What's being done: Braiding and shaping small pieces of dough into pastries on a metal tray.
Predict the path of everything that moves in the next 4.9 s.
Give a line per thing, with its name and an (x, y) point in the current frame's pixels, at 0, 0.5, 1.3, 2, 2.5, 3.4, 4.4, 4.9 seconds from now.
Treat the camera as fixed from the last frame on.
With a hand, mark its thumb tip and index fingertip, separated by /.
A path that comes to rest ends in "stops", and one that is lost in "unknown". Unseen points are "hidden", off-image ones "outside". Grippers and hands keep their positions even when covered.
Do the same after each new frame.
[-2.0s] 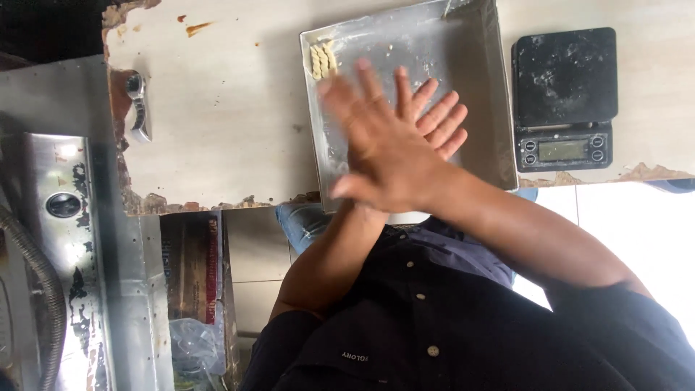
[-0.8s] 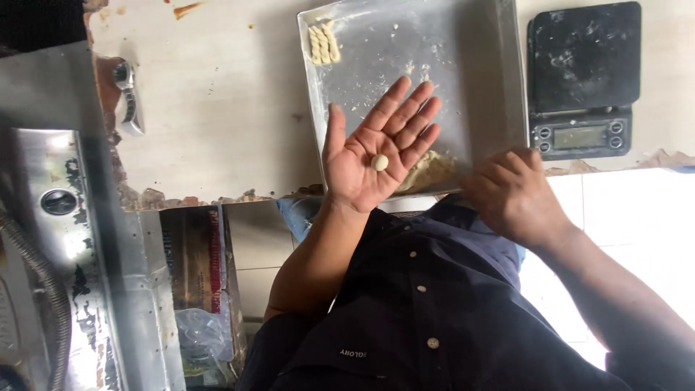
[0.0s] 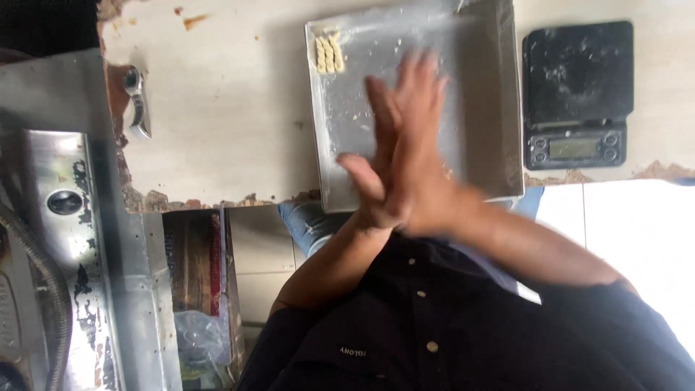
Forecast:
small piece of dough: (384, 157) (386, 148) hidden hidden hidden (404, 145) (401, 137) (403, 131)
left hand: (333, 159)/(367, 87) (306, 134)/(370, 73) (322, 132)/(388, 58) (329, 150)/(404, 64) (327, 118)/(402, 69) (325, 131)/(406, 82) (337, 129)/(415, 80) (320, 123)/(399, 77)
right hand: (401, 206)/(402, 96) (385, 83)/(399, 11) (372, 109)/(405, 7) (379, 91)/(408, 10) (366, 83)/(382, 19) unknown

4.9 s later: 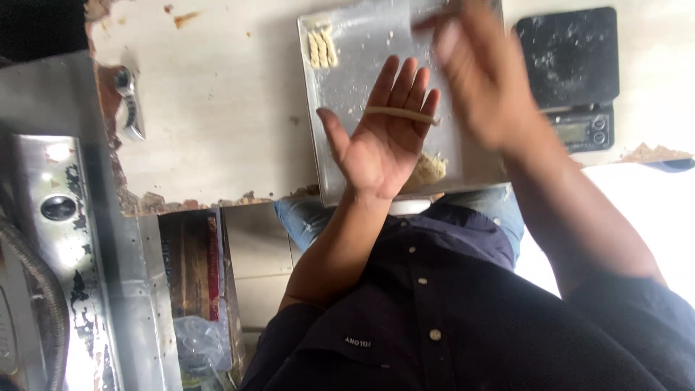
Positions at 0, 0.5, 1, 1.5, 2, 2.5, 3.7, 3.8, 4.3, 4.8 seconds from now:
small piece of dough: (402, 113) (408, 115) (418, 117) (410, 93) (420, 99) (420, 98) (412, 103) (414, 101) (414, 111) (403, 108)
left hand: (320, 108)/(396, 60) (376, 116)/(396, 96) (423, 123)/(423, 111) (415, 90)/(416, 79) (421, 80)/(416, 83) (423, 79)/(416, 78) (414, 94)/(409, 90) (413, 96)/(409, 88) (408, 96)/(402, 91) (407, 110)/(397, 100)
right hand: (445, 42)/(442, 55) (420, 116)/(421, 109) (425, 119)/(426, 107) (408, 130)/(434, 96) (407, 107)/(434, 91) (426, 101)/(430, 92) (417, 106)/(419, 100) (420, 108)/(421, 99) (417, 120)/(421, 92) (422, 109)/(421, 104)

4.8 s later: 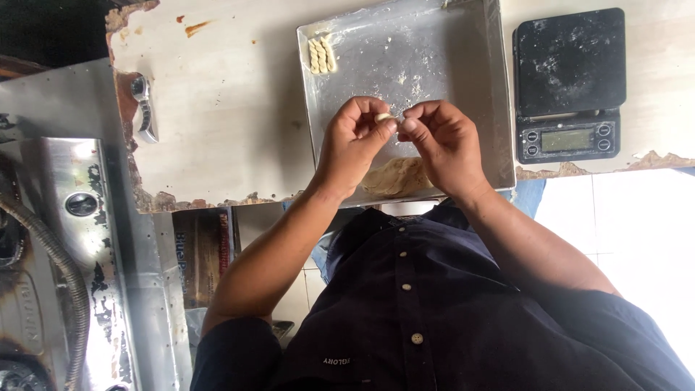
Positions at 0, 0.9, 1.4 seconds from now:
small piece of dough: (390, 118) (379, 107) (354, 58)
left hand: (394, 121)/(385, 111) (372, 116)/(371, 106) (346, 77)/(342, 74)
right hand: (408, 120)/(408, 114) (391, 103)/(392, 97) (363, 43)/(362, 45)

